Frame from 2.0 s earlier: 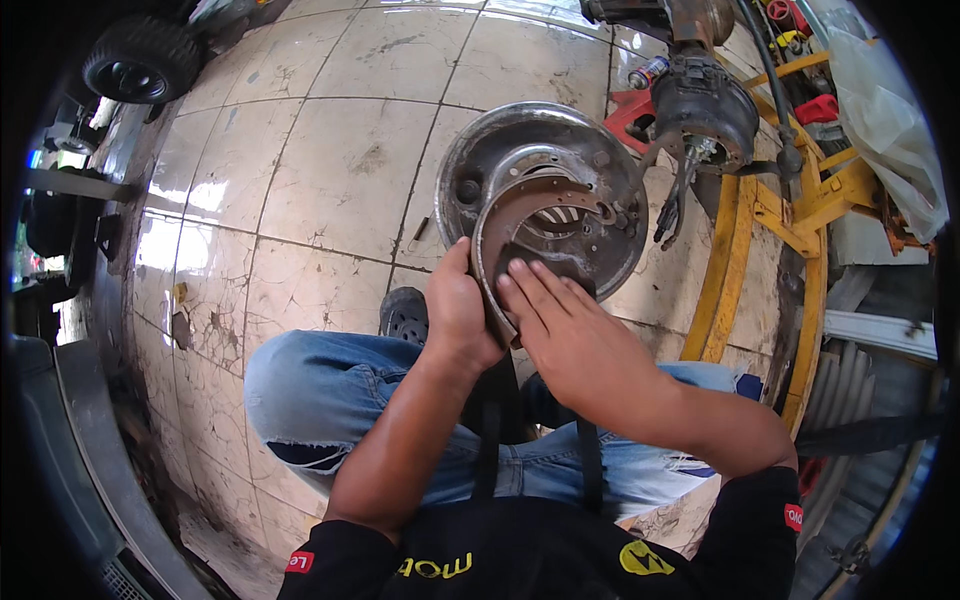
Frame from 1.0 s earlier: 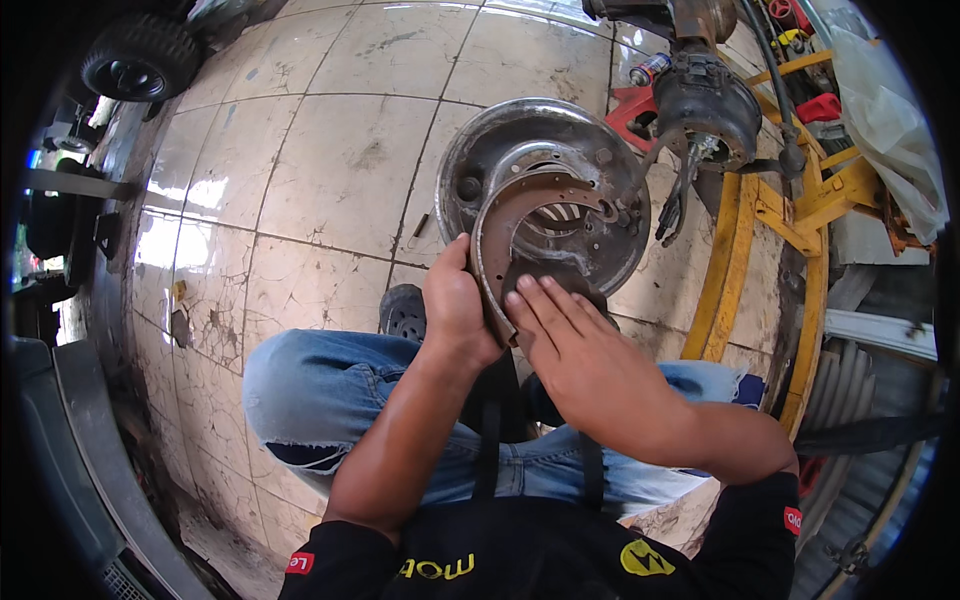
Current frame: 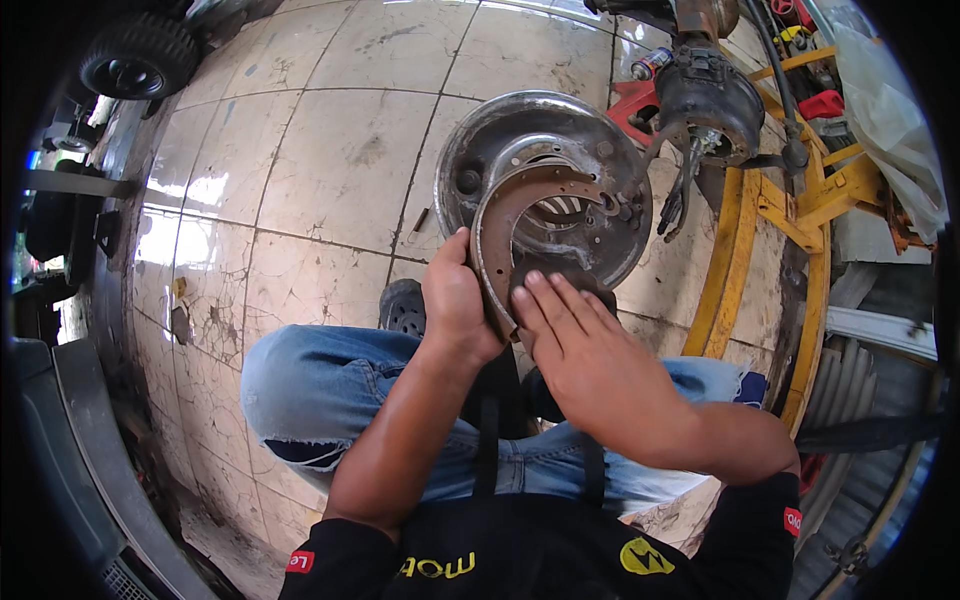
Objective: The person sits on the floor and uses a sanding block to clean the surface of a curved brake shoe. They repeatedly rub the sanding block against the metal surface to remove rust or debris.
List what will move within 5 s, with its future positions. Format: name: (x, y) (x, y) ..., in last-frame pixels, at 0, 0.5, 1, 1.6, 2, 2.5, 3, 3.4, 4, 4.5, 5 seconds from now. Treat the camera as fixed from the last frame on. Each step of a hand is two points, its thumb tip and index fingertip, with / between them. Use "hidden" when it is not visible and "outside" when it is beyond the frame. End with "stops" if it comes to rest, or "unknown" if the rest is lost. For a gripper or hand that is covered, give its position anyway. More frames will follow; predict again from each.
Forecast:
brown sandpaper piece: (543, 268) (547, 264) (530, 237) (528, 255) (532, 253) (539, 265) (527, 248) (520, 234) (524, 243) (505, 228) (594, 193)
left hand: (473, 231)/(521, 213) (469, 232)/(523, 216) (469, 232)/(517, 215) (471, 226)/(516, 207) (469, 224)/(517, 205) (476, 229)/(524, 210) (473, 232)/(520, 211) (471, 232)/(518, 212) (472, 231)/(519, 215) (472, 231)/(515, 218) (471, 223)/(499, 223)
right hand: (550, 352)/(530, 293) (547, 347)/(524, 285) (541, 318)/(517, 259) (573, 341)/(520, 289) (552, 346)/(521, 291) (551, 351)/(524, 292) (539, 332)/(513, 271) (531, 317)/(506, 257) (539, 322)/(509, 265) (531, 304)/(496, 253) (612, 224)/(590, 171)

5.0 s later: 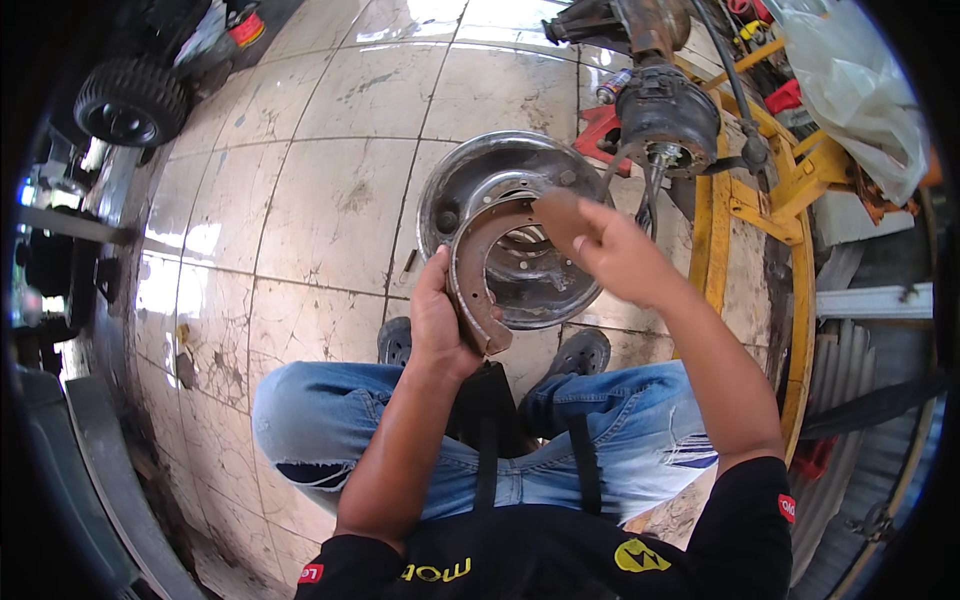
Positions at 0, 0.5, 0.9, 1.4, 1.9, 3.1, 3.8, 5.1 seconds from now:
rusty curved brake shoe: (471, 247) (501, 241) (503, 290) (553, 256) (536, 245) (538, 246) (542, 240) (493, 261)
brown sandpaper piece: (561, 219) (555, 169) (532, 198) (597, 174) (574, 190) (505, 267) (513, 258) (534, 217)
left hand: (453, 257)/(478, 255) (504, 317)/(498, 247) (514, 329)/(512, 261) (513, 334)/(521, 267) (518, 325)/(531, 271) (485, 340)/(451, 312) (489, 337)/(450, 313) (475, 272)/(452, 232)
right hand: (580, 245)/(557, 199) (585, 246)/(542, 191) (520, 295)/(506, 232) (620, 175)/(581, 159) (573, 210)/(565, 184) (498, 343)/(497, 287) (500, 327)/(506, 280) (506, 295)/(510, 232)

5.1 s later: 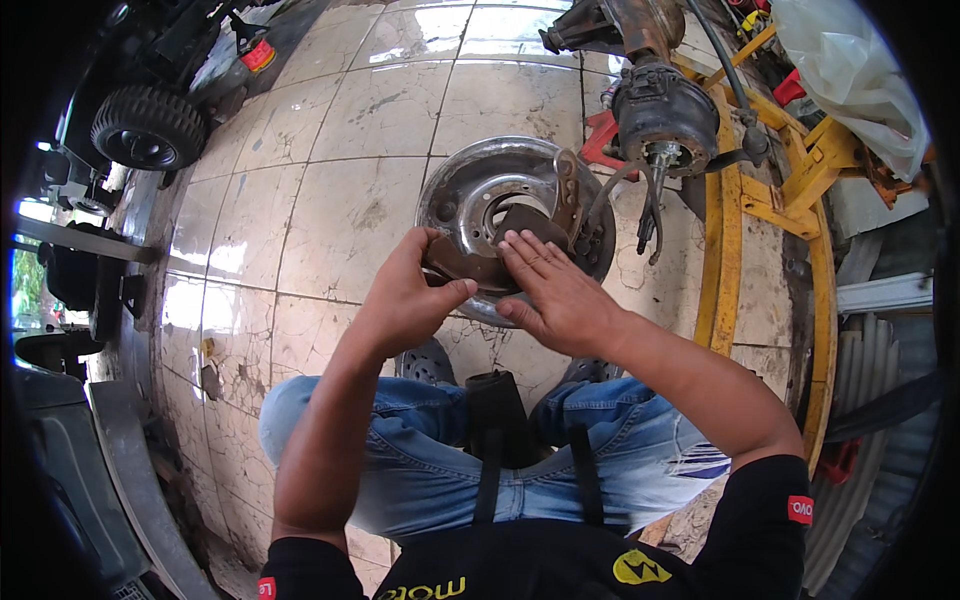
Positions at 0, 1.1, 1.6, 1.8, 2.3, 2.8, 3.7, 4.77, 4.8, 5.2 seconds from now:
rusty curved brake shoe: (487, 271) (481, 257) (503, 260) (490, 256) (476, 243) (477, 241) (480, 251) (463, 238) (468, 238) (478, 238)
brown sandpaper piece: (528, 226) (522, 224) (545, 206) (537, 220) (525, 207) (530, 212) (531, 224) (513, 214) (520, 213) (537, 204)
left hand: (470, 283)/(448, 246) (457, 263)/(443, 222) (466, 269)/(445, 219) (456, 263)/(431, 219) (440, 244)/(423, 210) (441, 239)/(425, 203) (441, 244)/(428, 216) (418, 200)/(429, 201) stops
right hand: (502, 305)/(507, 243) (521, 296)/(521, 235) (574, 256)/(545, 220) (558, 268)/(532, 235) (545, 260)/(514, 225) (540, 264)/(514, 232) (539, 287)/(507, 236) (516, 271)/(482, 228) (524, 266)/(491, 224) (538, 251)/(512, 217)

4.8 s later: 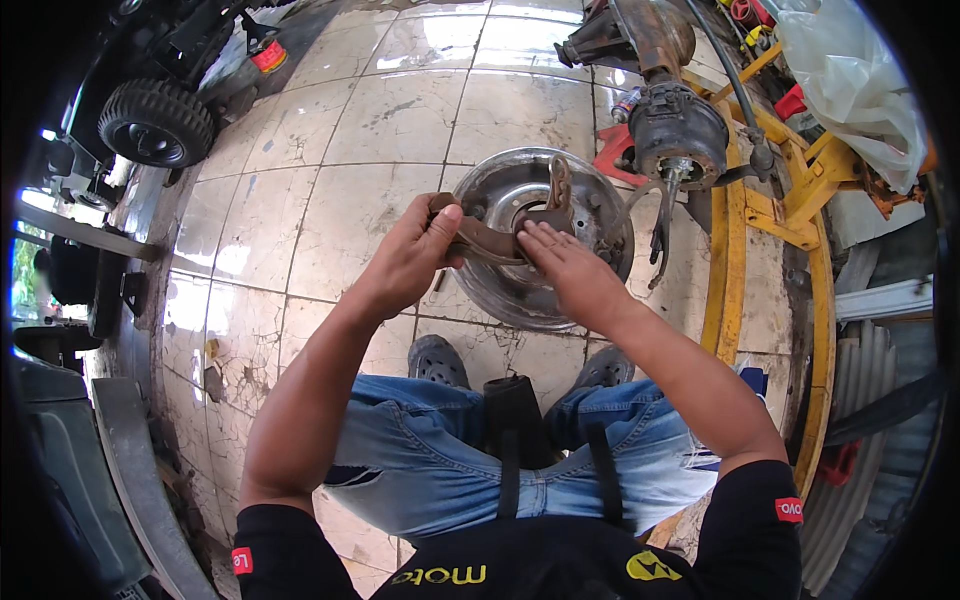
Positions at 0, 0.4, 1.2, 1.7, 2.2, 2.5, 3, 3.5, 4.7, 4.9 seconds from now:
rusty curved brake shoe: (499, 244) (514, 242) (509, 241) (494, 240) (491, 242) (494, 240) (510, 239) (518, 207) (508, 207) (508, 207)
brown sandpaper piece: (546, 222) (561, 214) (546, 225) (531, 226) (535, 227) (545, 220) (573, 193) (620, 202) (609, 224) (623, 216)
small dark metal rod: (439, 280) (439, 280) (439, 280) (439, 280) (439, 280) (439, 280) (439, 280) (439, 280) (443, 287) (390, 263)
left hand: (455, 205)/(460, 207) (457, 202)/(460, 206) (457, 201)/(460, 207) (454, 205)/(457, 210) (454, 201)/(458, 207) (450, 194)/(450, 203) (440, 199)/(443, 204) (449, 194)/(460, 201) (440, 295)/(431, 289) (392, 270)/(390, 269)
right hand: (548, 272)/(519, 232) (561, 259)/(537, 226) (548, 274)/(525, 239) (541, 281)/(509, 245) (549, 285)/(519, 241) (557, 269)/(531, 231) (591, 226)/(571, 192) (634, 227)/(615, 193) (622, 234)/(611, 215) (645, 214)/(635, 195)

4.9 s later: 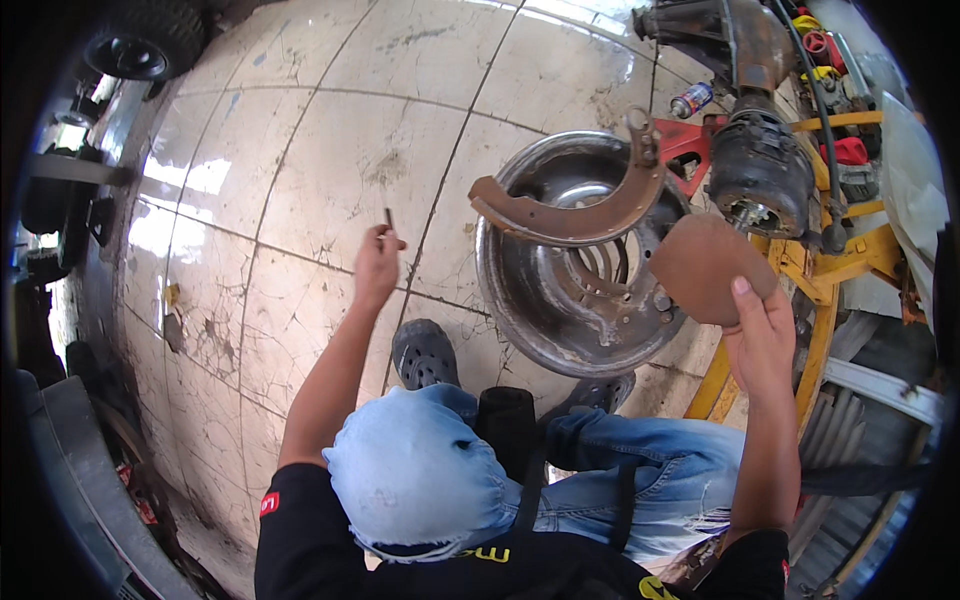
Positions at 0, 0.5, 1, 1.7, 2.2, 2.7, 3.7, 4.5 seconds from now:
brown sandpaper piece: (711, 268) (722, 246) (726, 262) (666, 263) (635, 281) (641, 291) (653, 264) (660, 272)
small dark metal rod: (389, 220) (727, 230) (706, 247) (658, 293) (627, 288) (629, 299) (639, 309) (641, 310)
left hand: (390, 231)/(387, 228) (683, 253)/(670, 221) (660, 288)/(650, 256) (657, 297)/(654, 325) (641, 307)/(629, 318) (646, 325)/(630, 335) (636, 349)/(630, 306) (636, 346)/(632, 307)
right hand: (741, 283)/(729, 247) (770, 252)/(739, 210) (762, 275)/(726, 224) (668, 286)/(678, 215) (644, 290)/(647, 224) (639, 294)/(652, 226) (659, 270)/(675, 203) (661, 278)/(689, 204)

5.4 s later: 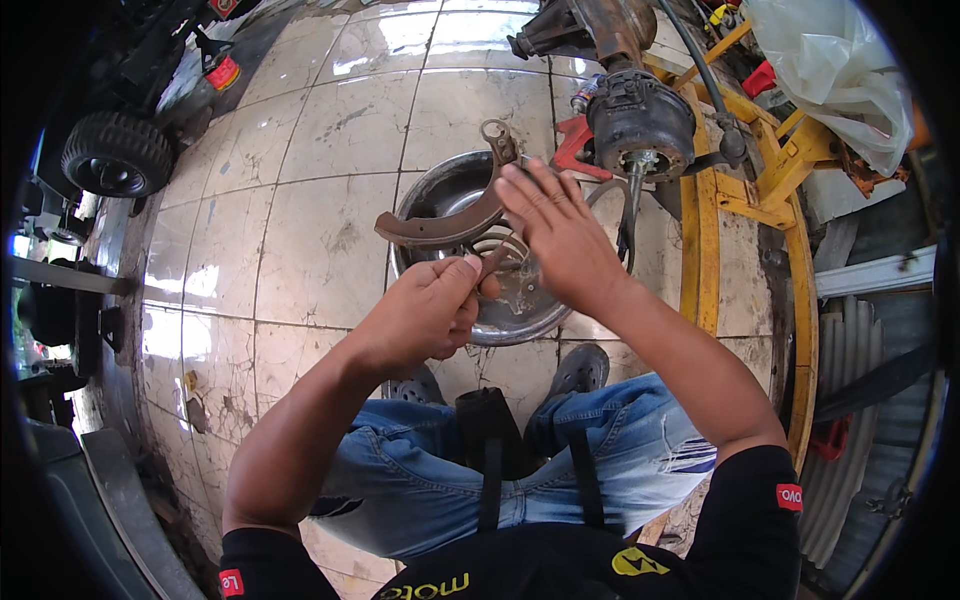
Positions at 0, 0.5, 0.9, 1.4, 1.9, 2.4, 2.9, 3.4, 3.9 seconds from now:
brown sandpaper piece: (514, 220) (518, 207) (500, 232) (500, 242) hidden hidden hidden (513, 236) (526, 212)
small dark metal rod: (492, 261) (481, 245) (477, 238) (481, 249) (481, 250) (480, 245) (466, 237) (474, 238) (465, 235)
left hand: (471, 250)/(489, 293) (460, 235)/(478, 279) (455, 230)/(476, 272) (463, 242)/(477, 283) (465, 248)/(476, 281) (467, 250)/(478, 273) (460, 251)/(462, 247) (465, 256)/(462, 240) (467, 246)/(461, 228)
right hand: (523, 228)/(502, 181) (521, 227)/(500, 184) (516, 239)/(491, 192) (513, 250)/(483, 204) (518, 248)/(491, 201) (529, 230)/(507, 182) (508, 256)/(478, 204) (521, 239)/(501, 195) (549, 243)/(507, 186)

